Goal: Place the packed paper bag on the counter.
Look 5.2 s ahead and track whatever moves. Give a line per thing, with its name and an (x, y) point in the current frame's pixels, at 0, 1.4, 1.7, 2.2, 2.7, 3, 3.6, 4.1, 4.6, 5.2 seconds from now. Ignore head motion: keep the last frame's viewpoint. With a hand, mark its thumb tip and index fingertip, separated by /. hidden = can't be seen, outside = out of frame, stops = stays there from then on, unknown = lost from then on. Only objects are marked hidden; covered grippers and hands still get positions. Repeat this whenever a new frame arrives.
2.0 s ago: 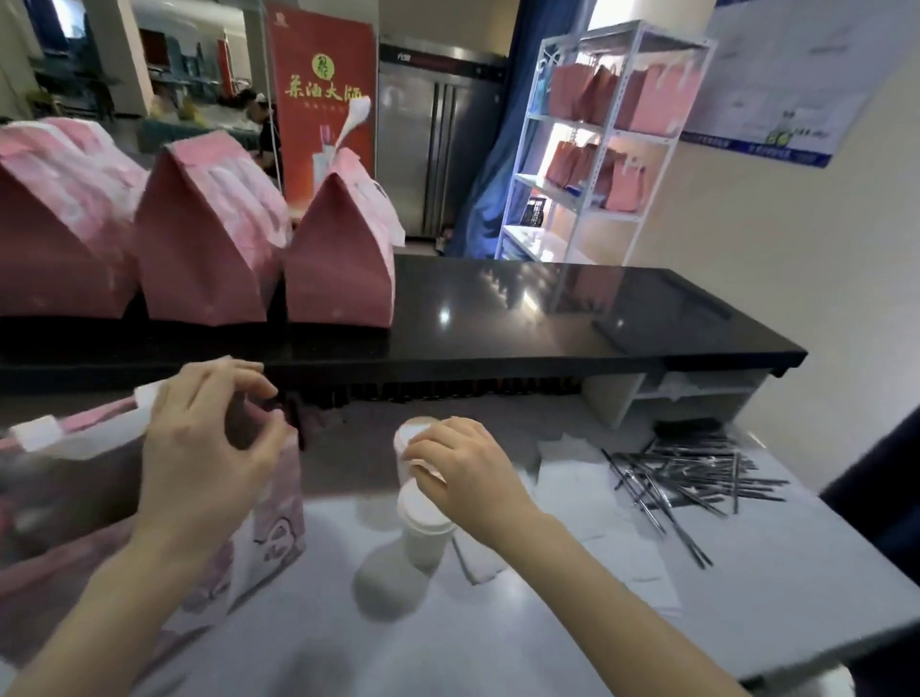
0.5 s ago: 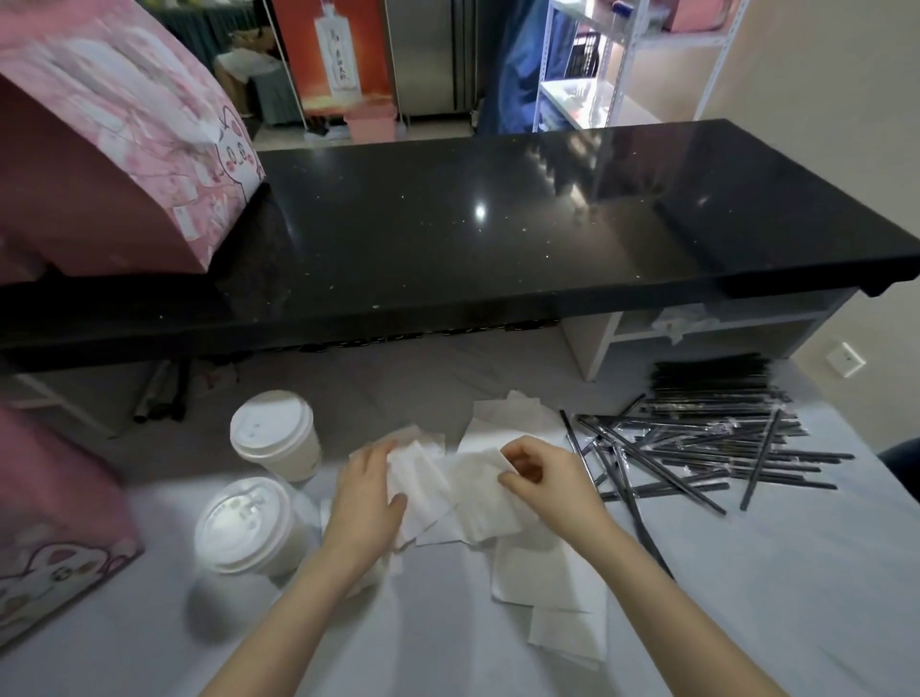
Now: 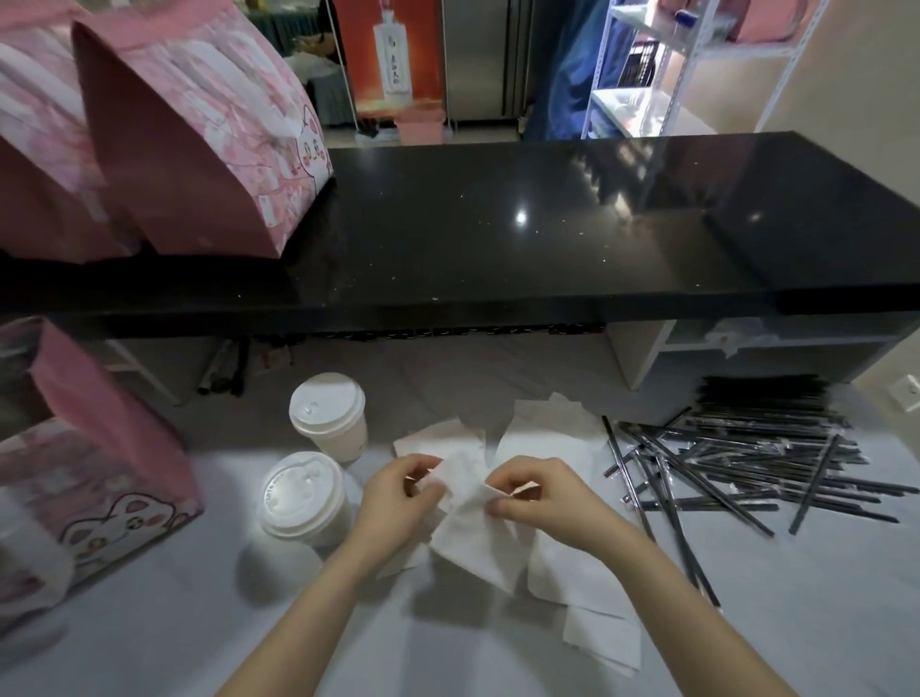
pink paper bag with white handles: (79, 467) (79, 467) (132, 492) (91, 502) (36, 511) outside (20, 508) stops
white tissues: (474, 520) outside outside outside outside stops
black wrapped straw: (686, 539) hidden hidden hidden hidden hidden hidden (678, 527) (686, 497) (160, 385)
left hand: (438, 487)/(446, 470) outside outside outside outside outside (428, 442)/(445, 416) (653, 513)/(672, 491) (639, 503)/(657, 479) (66, 440)/(47, 408)
right hand: (487, 509)/(481, 499) outside outside outside outside outside (524, 475)/(512, 463) (671, 533)/(687, 511) (708, 538)/(704, 530) (242, 431)/(230, 423)

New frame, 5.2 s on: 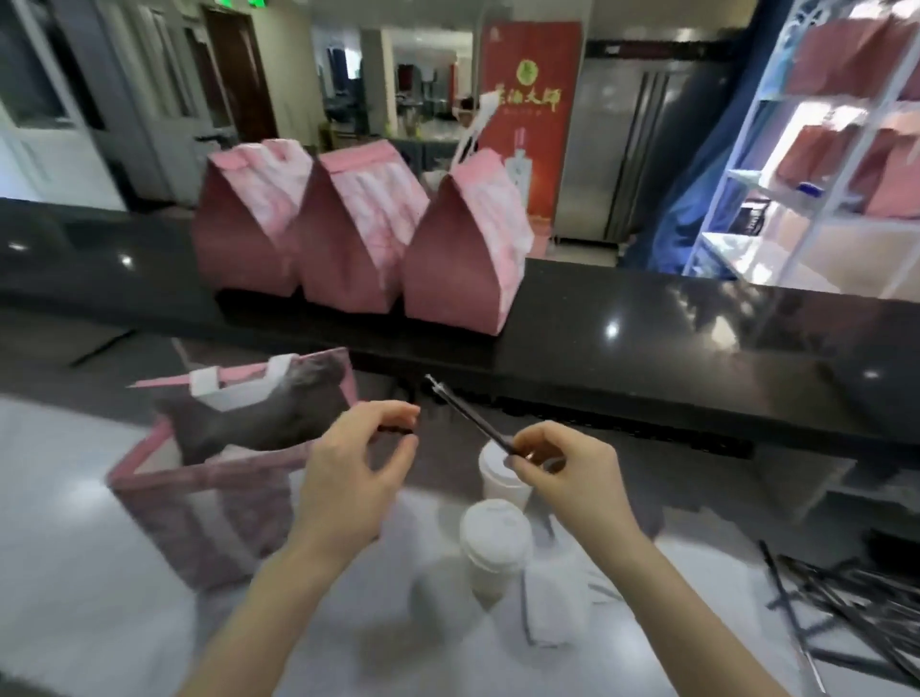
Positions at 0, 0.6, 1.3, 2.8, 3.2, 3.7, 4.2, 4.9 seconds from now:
pink paper bag with white handles: (230, 481) (191, 477) (194, 476) (231, 453) (225, 457) (230, 468) (233, 472) (201, 463)
black wrapped straw: (474, 417) (161, 401) (207, 448) hidden hidden hidden hidden hidden
left hand: (411, 441)/(419, 416) (147, 449)/(152, 368) (158, 472)/(150, 364) (187, 403)/(178, 393) (184, 412)/(180, 403) (190, 403)/(205, 391) (222, 406)/(232, 402) (180, 403)/(181, 399)
right hand: (510, 466)/(511, 457) (212, 407)/(191, 399) (272, 409)/(249, 353) (324, 409)/(321, 391) (321, 417)/(319, 405) (332, 404)/(317, 398) (310, 401)/(291, 405) (250, 397)/(242, 399)

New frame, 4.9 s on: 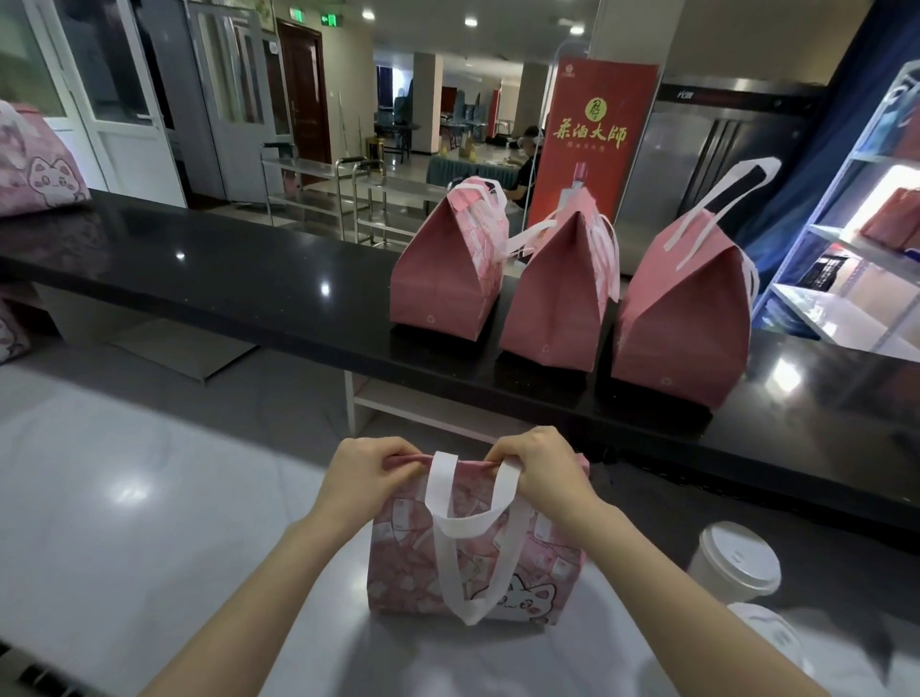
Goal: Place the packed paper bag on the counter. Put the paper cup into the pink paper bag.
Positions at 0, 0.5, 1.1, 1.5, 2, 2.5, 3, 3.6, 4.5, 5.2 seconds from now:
pink paper bag with white handles: (474, 543) (405, 524) (375, 581) (360, 562) (210, 418) (259, 272) (337, 271) (368, 252) (353, 243) (353, 243)
pink paper bag with white handles: (11, 333) (11, 333) (11, 333) (11, 333) (11, 333) (11, 333) (11, 333) (11, 333) (11, 333) outside
left hand: (426, 465)/(426, 460) (349, 484)/(346, 479) (300, 650)/(301, 616) outside/(286, 593) (101, 540)/(42, 436) (170, 345)/(129, 248) (266, 312)/(264, 240) (300, 290)/(306, 224) outside outside
right hand: (496, 463)/(485, 464) (479, 504)/(485, 465) outside/(401, 607) outside/(379, 612) (168, 542)/(188, 448) (227, 346)/(232, 260) (330, 318)/(335, 245) (360, 294)/(370, 235) (10, 348)/(4, 323) outside

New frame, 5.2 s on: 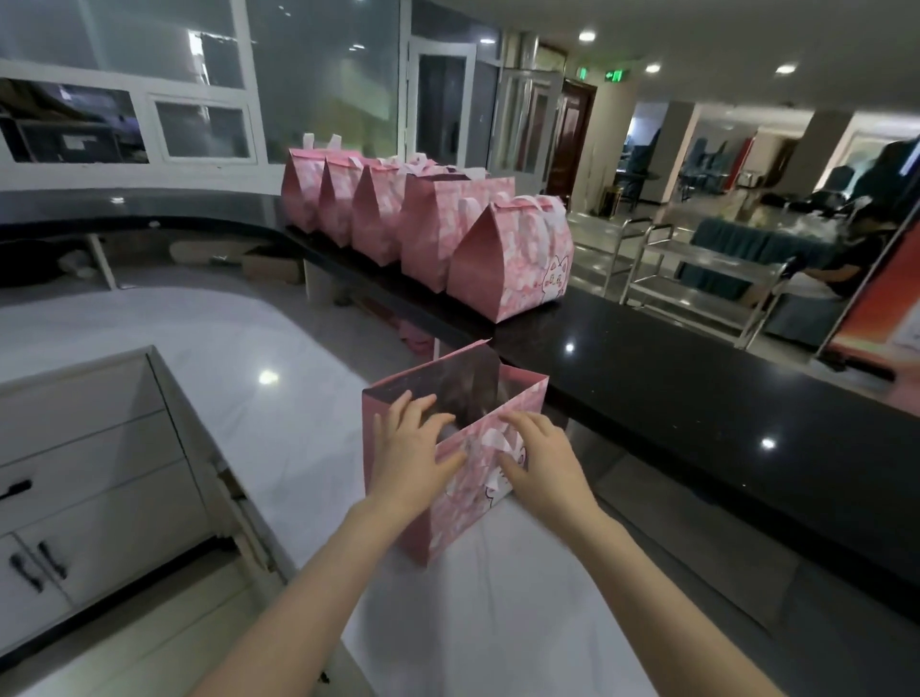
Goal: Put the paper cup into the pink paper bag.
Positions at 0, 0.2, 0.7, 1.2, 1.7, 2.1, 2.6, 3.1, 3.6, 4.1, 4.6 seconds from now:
pink paper bag with white handles: (457, 453) (454, 452) (493, 520) outside hidden hidden hidden hidden hidden hidden hidden
left hand: (464, 448)/(453, 420) (447, 458)/(444, 458) (487, 556)/(495, 555) outside unknown
right hand: (499, 450)/(499, 412) (506, 440)/(496, 402) (595, 509)/(596, 494) outside unknown

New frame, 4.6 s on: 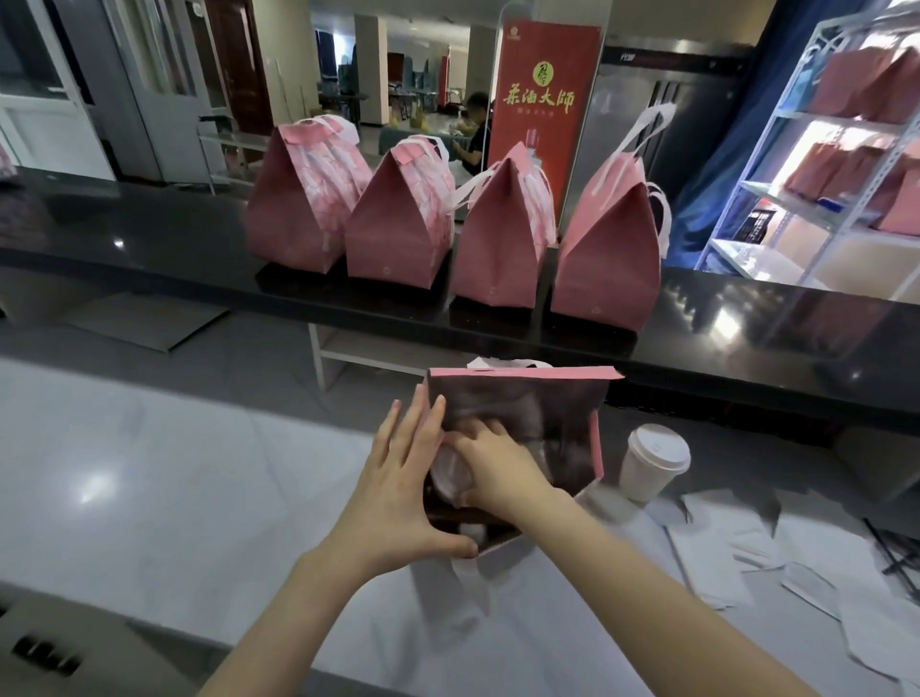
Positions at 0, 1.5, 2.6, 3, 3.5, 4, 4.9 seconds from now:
pink paper bag with white handles: (510, 460) (499, 456) (510, 454) (508, 479) (506, 464) (513, 453) (497, 451)
white lidded paper cup: (454, 474) (473, 471) stops
white lidded paper cup: (653, 463) (655, 465) (664, 453) (615, 431) (525, 484) (519, 479) (530, 444)
left hand: (478, 545)/(438, 395) (498, 442)/(479, 367) (491, 484)/(487, 375) (484, 513)/(482, 394) (487, 527)/(484, 398) (482, 507)/(468, 389) (457, 458)/(444, 450)
right hand: (456, 496)/(439, 431) (685, 470)/(685, 436) (678, 483)/(686, 418) (652, 486)/(648, 386) (540, 486)/(515, 447) (528, 482)/(512, 439) (592, 465)/(581, 453)

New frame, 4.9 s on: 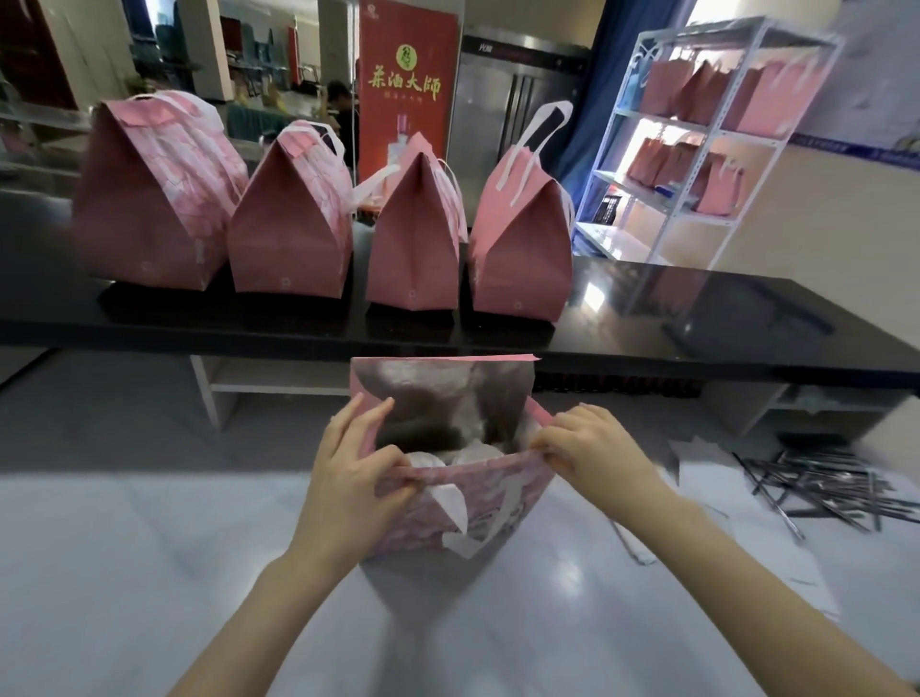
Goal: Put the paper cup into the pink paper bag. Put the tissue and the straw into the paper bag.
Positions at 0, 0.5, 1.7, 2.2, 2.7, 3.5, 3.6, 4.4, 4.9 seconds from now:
pink paper bag with white handles: (453, 467) (456, 466) (468, 461) (468, 461) (458, 471) (294, 497) stops
white tissues: (635, 543) (635, 543) (648, 522) (619, 388) (472, 449) (546, 438) hidden hidden hidden
black wrapped straw: hidden hidden (846, 490) (846, 490) (846, 490) (846, 490) (846, 490) (810, 481) (802, 450)
left hand: (419, 488)/(404, 484) (465, 489)/(474, 461) (635, 526)/(629, 475) (562, 425)/(554, 373) (450, 460)/(427, 401) (626, 409)/(633, 383) (684, 429)/(695, 406) (805, 501)/(804, 492) (782, 447)/(783, 422)
right hand: (552, 465)/(541, 455) (558, 423)/(550, 408) (648, 537)/(649, 523) (612, 403)/(616, 377) (490, 439)/(481, 434) (678, 428)/(666, 420) (731, 444)/(718, 438) (825, 500)/(813, 497) (816, 473)/(816, 467)

